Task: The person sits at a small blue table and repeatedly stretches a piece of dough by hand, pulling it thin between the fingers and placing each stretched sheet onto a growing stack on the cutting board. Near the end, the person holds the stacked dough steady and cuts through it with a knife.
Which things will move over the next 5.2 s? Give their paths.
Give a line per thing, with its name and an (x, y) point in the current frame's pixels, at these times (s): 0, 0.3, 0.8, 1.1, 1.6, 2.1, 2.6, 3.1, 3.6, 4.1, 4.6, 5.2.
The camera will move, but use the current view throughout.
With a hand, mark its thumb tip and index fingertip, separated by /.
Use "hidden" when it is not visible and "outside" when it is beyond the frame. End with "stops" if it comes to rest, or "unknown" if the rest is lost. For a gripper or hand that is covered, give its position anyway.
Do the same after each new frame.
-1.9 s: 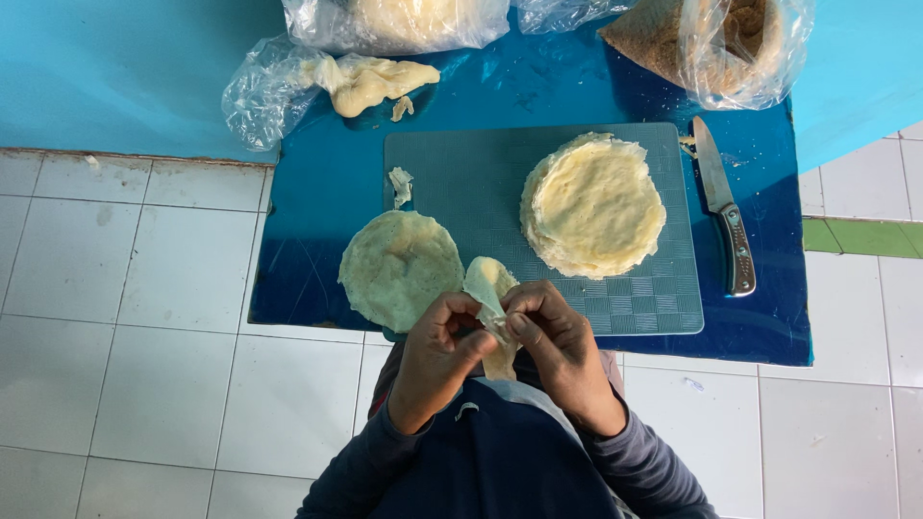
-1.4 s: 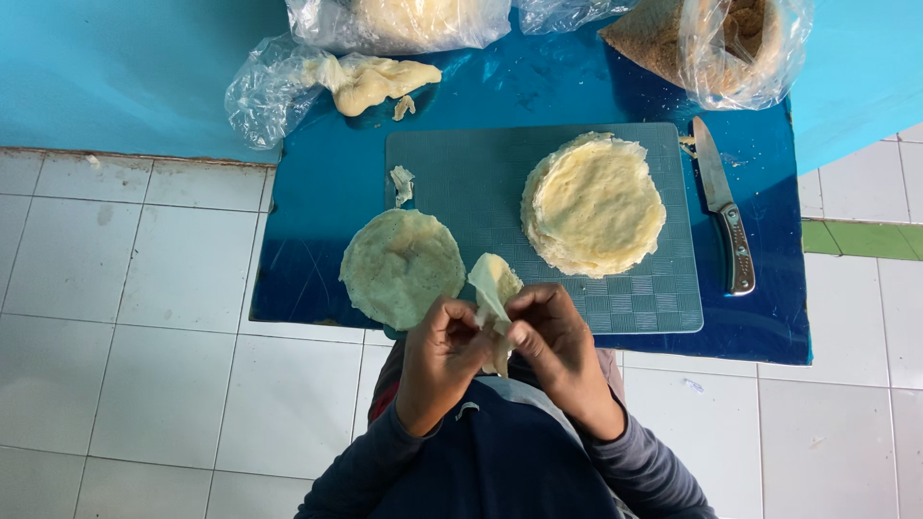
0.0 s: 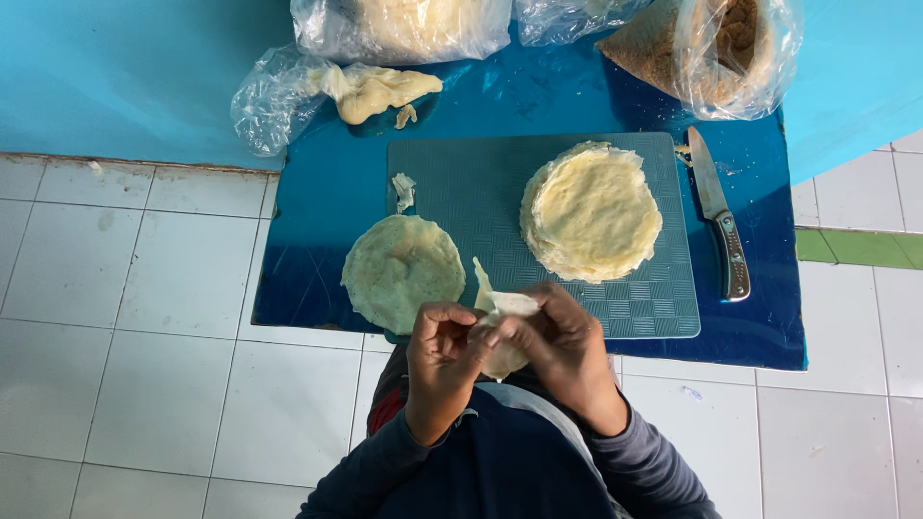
thin round dough sheet: (498, 320) (498, 322) (461, 313) (462, 317) (421, 327) (345, 329) (351, 332) (384, 341) (586, 294) (605, 211) (591, 204) hidden
thin round dough sheet: hidden (525, 317) (531, 301) (516, 321) (529, 333) (697, 326) (604, 195) (601, 198) (601, 198) hidden hidden hidden
thin round dough sheet: (402, 272) (402, 272) (402, 272) (402, 272) (402, 272) (402, 272) (402, 272) (402, 272) (402, 272) (402, 272) (402, 272) (384, 257)
left hand: (490, 338)/(470, 318) (462, 322)/(465, 294) (441, 306)/(443, 295) (447, 317)/(445, 298) (375, 306)/(383, 300) (296, 302)/(317, 303) (301, 314)/(329, 310) (358, 303)/(374, 306) (605, 267)/(599, 251) (594, 165)/(578, 154) (532, 149)/(516, 138) (371, 272)/(357, 268)
right hand: (509, 329)/(512, 303) (550, 302)/(545, 301) (589, 300)/(577, 295) (550, 330)/(535, 317) (600, 310)/(589, 306) (775, 284)/(745, 266) (567, 236)/(568, 220) (552, 289)/(569, 239) (623, 293)/(616, 269) (654, 183)/(650, 180) (653, 195)/(666, 165) (413, 323)/(402, 294)

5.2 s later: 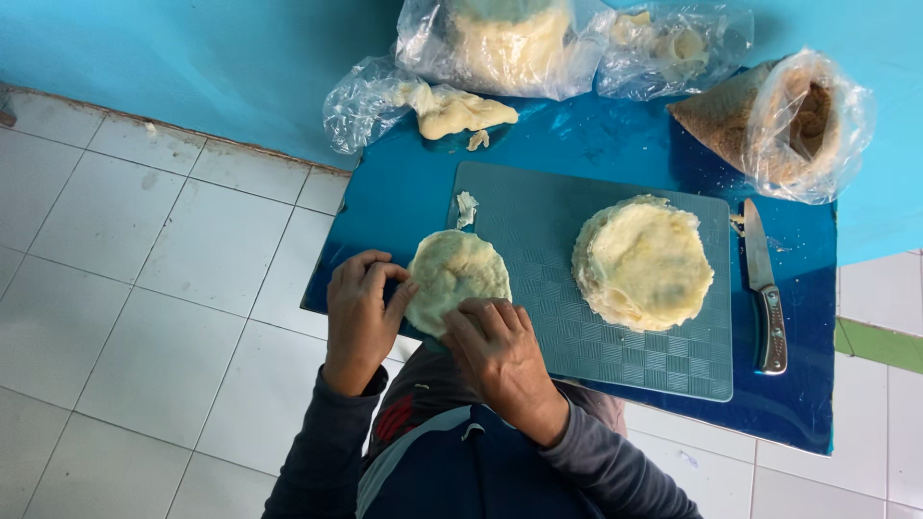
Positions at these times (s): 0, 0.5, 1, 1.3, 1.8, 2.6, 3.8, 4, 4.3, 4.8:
thin round dough sheet: (457, 280) (481, 306) (532, 309) (534, 320) (524, 325) (521, 348) (542, 339) stops
left hand: (414, 285)/(401, 278) (448, 299)/(447, 289) (521, 376)/(525, 354) (503, 358)/(498, 330) (491, 355)/(492, 347) (476, 365)/(477, 365) (505, 350)/(487, 341) (495, 346)/(479, 334) (506, 353)/(493, 329) (510, 360)/(500, 328)
right hand: (450, 342)/(447, 313) (498, 369)/(502, 346) (540, 340)/(524, 330) (532, 343)/(517, 339) (534, 358)/(520, 350) (545, 340)/(542, 331) (538, 342)/(534, 330) (541, 344)/(539, 332) (528, 357)/(521, 346) (529, 351)/(521, 346)

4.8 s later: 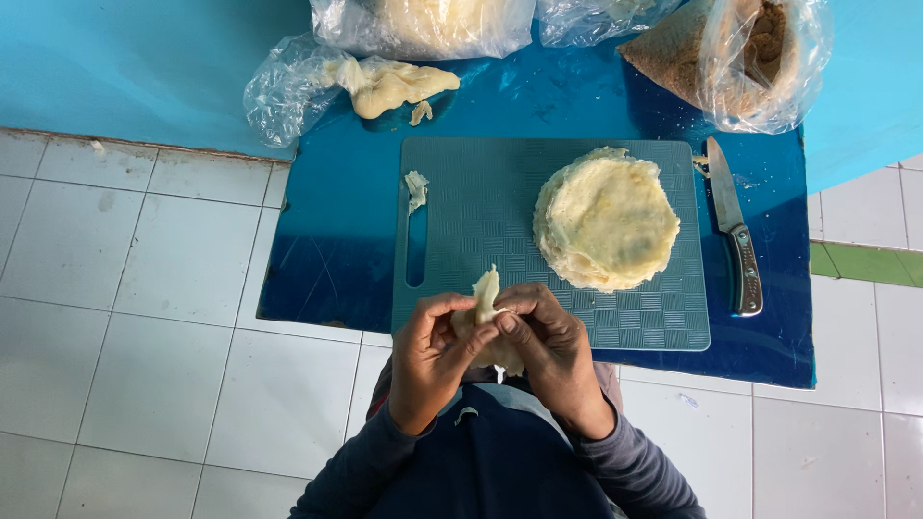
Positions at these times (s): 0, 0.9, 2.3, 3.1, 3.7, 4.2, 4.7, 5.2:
thin round dough sheet: (487, 311) (497, 320) (497, 302) (485, 307) (478, 300) (512, 322) (503, 282) (483, 260)
left hand: (485, 333)/(472, 302) (478, 333)/(471, 317) (442, 293)/(437, 284) (467, 322)/(458, 318) (427, 304)/(421, 292) (505, 352)/(487, 292) (481, 288)/(468, 280) (459, 255)/(451, 256)
right hand: (503, 321)/(495, 316) (515, 316)/(527, 312) (546, 304)/(550, 300) (525, 328)/(533, 287) (565, 315)/(563, 293) (565, 309)/(557, 295) (573, 296)/(555, 264) (603, 244)/(594, 254)

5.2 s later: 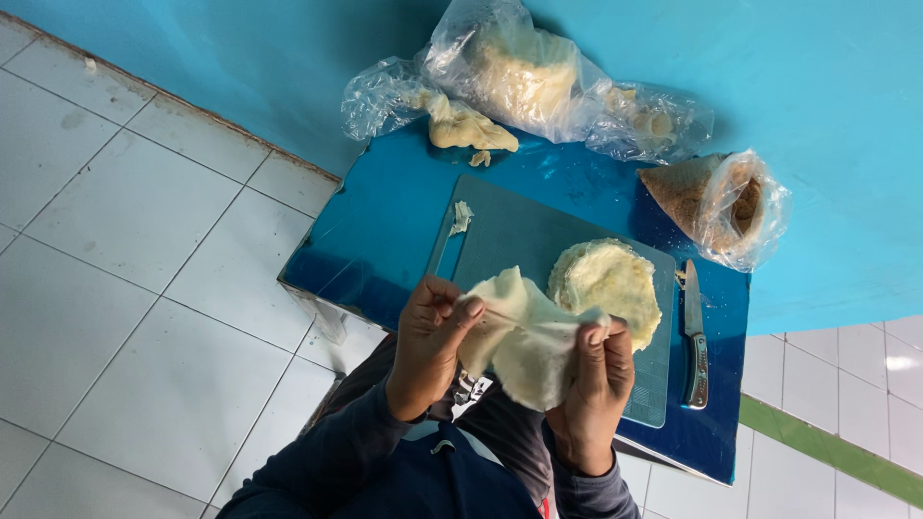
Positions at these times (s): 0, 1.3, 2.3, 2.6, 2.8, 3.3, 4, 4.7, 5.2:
thin round dough sheet: (493, 313) (400, 304) (424, 316) (468, 366) (476, 343) (439, 319) (449, 320) (524, 334) (568, 384)
thin round dough sheet: (538, 355) (699, 397) (614, 295) (613, 307) hidden hidden hidden hidden hidden
small dough scrap: hidden hidden hidden hidden hidden (500, 374) (716, 159) hidden hidden
left hand: (475, 302)/(464, 301) (378, 286)/(370, 279) (412, 294)/(401, 288) (465, 333)/(454, 319) (464, 310)/(451, 293) (419, 299)/(395, 286) (439, 300)/(425, 286) (518, 305)/(511, 291) (551, 365)/(548, 346)
right hand: (595, 331)/(584, 336) (753, 361)/(743, 369) (560, 340)/(582, 306) (470, 409)/(474, 334) (464, 420)/(453, 355) (501, 391)/(511, 367) (746, 250)/(786, 214) (555, 380)/(544, 370) (586, 438)/(584, 415)

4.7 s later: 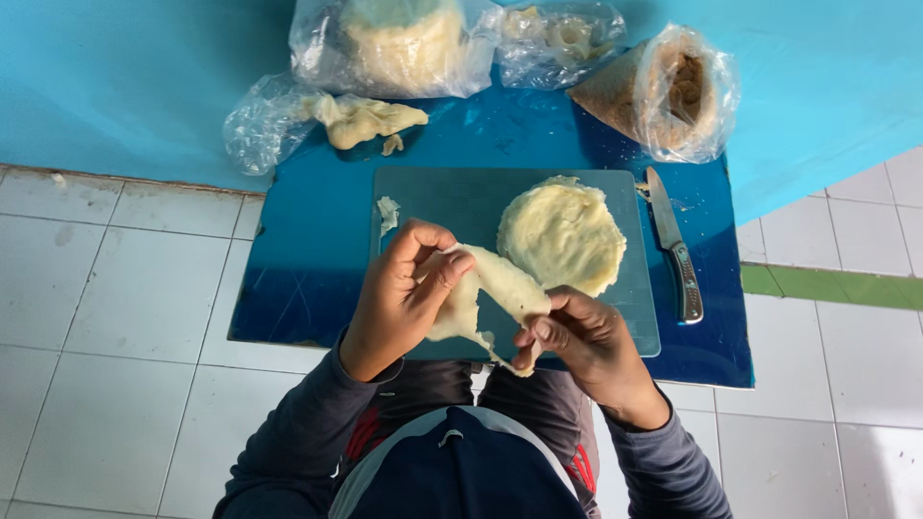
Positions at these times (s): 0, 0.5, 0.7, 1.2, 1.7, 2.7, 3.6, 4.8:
stack of round dough sheets: (562, 236) (562, 236) (562, 236) (562, 236) (562, 236) (562, 236) (569, 258) (516, 286)
thin round dough sheet: (483, 291) (550, 325) (573, 357) (555, 234) (554, 236) (555, 255) hidden hidden
left hand: (464, 264)/(454, 252) (524, 312)/(514, 294) (544, 351)/(532, 336) (544, 226)/(530, 217) (532, 216)/(522, 204) (523, 244)/(507, 212) (535, 243)/(517, 222) (491, 245)/(483, 213)
right hand: (539, 324)/(528, 318) (594, 372)/(585, 349) (622, 375)/(614, 359) (588, 207)/(586, 203) (582, 202)/(586, 189) (567, 309)/(568, 278) (584, 265)/(605, 239) (518, 252)/(515, 227)

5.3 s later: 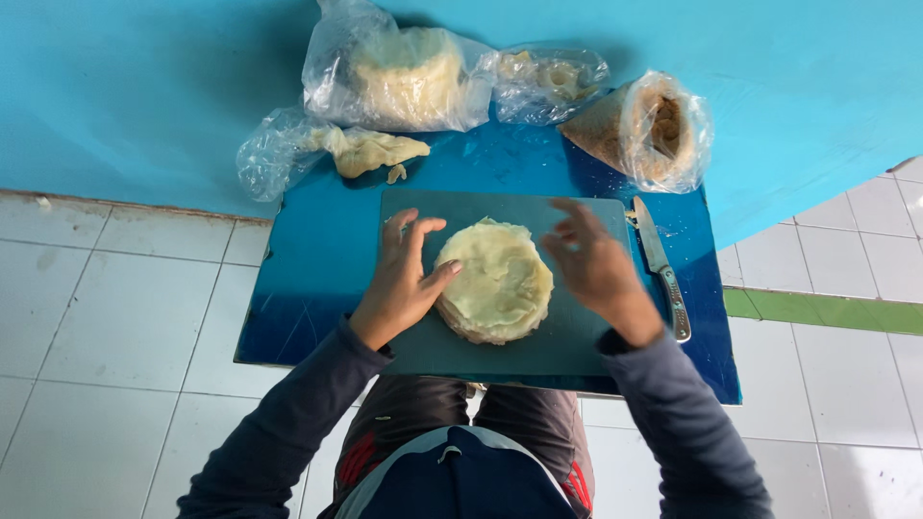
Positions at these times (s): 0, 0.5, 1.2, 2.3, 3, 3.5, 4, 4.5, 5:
kitchen knife: (660, 268) (668, 276) (705, 309) (544, 290) (512, 284) (512, 289) (547, 315) (564, 341) (575, 354)
left hand: (459, 268)/(443, 227) (477, 325)/(461, 285) (488, 333)/(464, 276) (489, 317)/(509, 259) (489, 330)/(507, 255) (485, 336)/(503, 258) (487, 337)/(504, 259) (477, 337)/(497, 261) (477, 336)/(496, 261)
right hand: (543, 242)/(555, 204) (675, 302)/(688, 293) (704, 329)/(702, 330) (582, 337)/(548, 270) (538, 319)/(528, 265) (538, 327)/(544, 304) (575, 360)/(576, 327) (586, 388)/(585, 342) (606, 401)/(599, 358)

